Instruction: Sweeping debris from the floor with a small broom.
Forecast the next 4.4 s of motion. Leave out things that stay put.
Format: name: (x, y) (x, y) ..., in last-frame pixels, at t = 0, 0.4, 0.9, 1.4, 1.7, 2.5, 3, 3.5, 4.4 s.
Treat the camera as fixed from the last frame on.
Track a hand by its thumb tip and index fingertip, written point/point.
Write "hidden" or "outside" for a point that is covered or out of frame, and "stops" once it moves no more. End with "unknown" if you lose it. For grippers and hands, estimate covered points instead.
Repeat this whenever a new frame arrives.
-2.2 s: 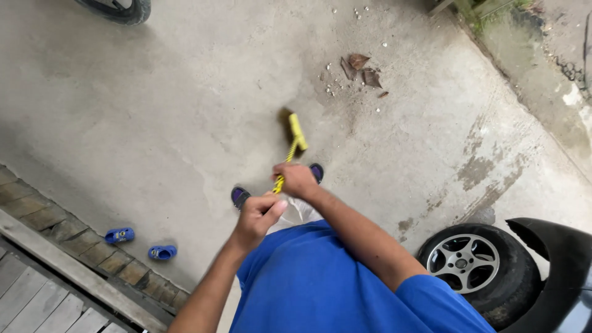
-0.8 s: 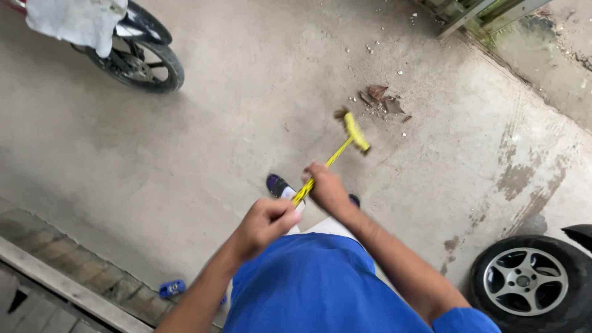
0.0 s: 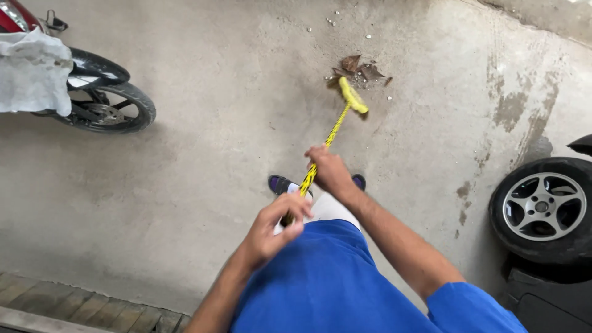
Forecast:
yellow broom with striped handle: (332, 135) (339, 177) (427, 189) (459, 150) (481, 198) (468, 175) (465, 136) (407, 172) (290, 112)
gray-brown dry leaf: (370, 71) (370, 71) (370, 71) (370, 71) (370, 71) (370, 71) (459, 84) (382, 59) (382, 59)
left hand: (304, 231)/(300, 227) (367, 287)/(357, 270) (461, 278)/(436, 262) (516, 246)/(493, 232) (570, 320)/(538, 290) (531, 277)/(505, 254) (512, 226)/(492, 217) (481, 224)/(458, 227) (329, 142)/(318, 147)
right hand: (313, 166)/(308, 157) (337, 207)/(328, 201) (399, 209)/(399, 203) (431, 171)/(430, 167) (452, 220)/(450, 215) (427, 192)/(428, 188) (421, 159)/(425, 154) (386, 192)/(383, 189) (285, 146)/(280, 143)

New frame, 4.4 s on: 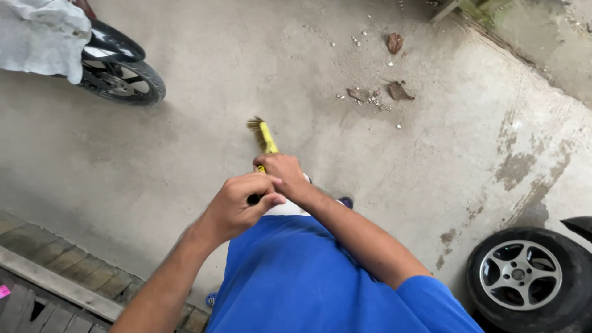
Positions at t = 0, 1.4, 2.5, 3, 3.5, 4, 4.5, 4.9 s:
yellow broom with striped handle: (268, 148) (289, 105) (375, 95) (389, 82) (404, 86) (426, 70) (431, 86) (465, 65)
left hand: (284, 199)/(275, 198) (295, 144)/(289, 144) (397, 130)/(391, 127) (390, 119)/(388, 114) (418, 115)/(417, 109) (439, 103)/(438, 98) (461, 114)/(457, 116) (496, 92)/(485, 96)
right hand: (263, 172)/(260, 167) (286, 131)/(282, 125) (355, 128)/(352, 119) (347, 117)/(344, 107) (372, 117)/(373, 110) (371, 98)/(377, 103) (396, 115)/(398, 113) (402, 95)/(406, 99)

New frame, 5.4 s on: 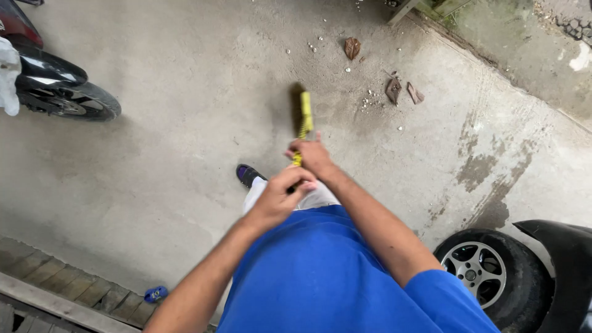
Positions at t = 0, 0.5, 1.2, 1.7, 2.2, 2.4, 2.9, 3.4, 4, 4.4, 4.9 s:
yellow broom with striped handle: (302, 134) (343, 134) (359, 130) (266, 78) (252, 24) (310, 13) outside outside outside outside outside
reddish-brown dry leaf: (352, 47) (352, 47) (352, 47) (352, 47) (352, 47) outside (416, 51) stops
left hand: (313, 184)/(313, 181) (329, 216)/(324, 211) (366, 187)/(342, 189) (238, 151)/(225, 153) (238, 29)/(240, 32) (268, 6)/(271, 14) outside (366, 6)/(357, 9) outside outside outside
right hand: (286, 152)/(292, 151) (306, 154)/(315, 155) (337, 145)/(346, 145) (244, 112)/(260, 114) (257, 65)/(263, 66) (292, 55)/(302, 57) outside (336, 41)/(345, 45) outside (334, 11)/(342, 19) (328, 13)/(329, 9)

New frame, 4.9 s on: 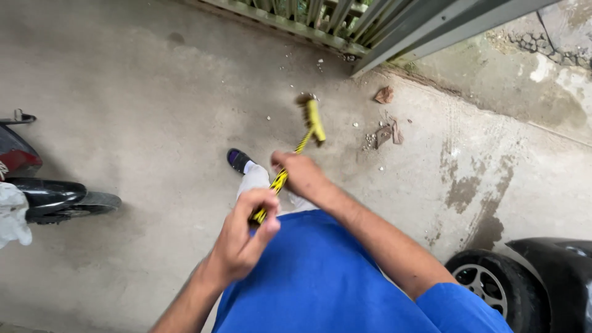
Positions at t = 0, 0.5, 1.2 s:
yellow broom with striped handle: (300, 148) (187, 130) (217, 109)
left hand: (276, 216)/(274, 201) (190, 211)/(186, 194) (148, 191)/(149, 171)
right hand: (277, 166)/(278, 162) (203, 166)/(201, 163) (229, 148)/(217, 133)

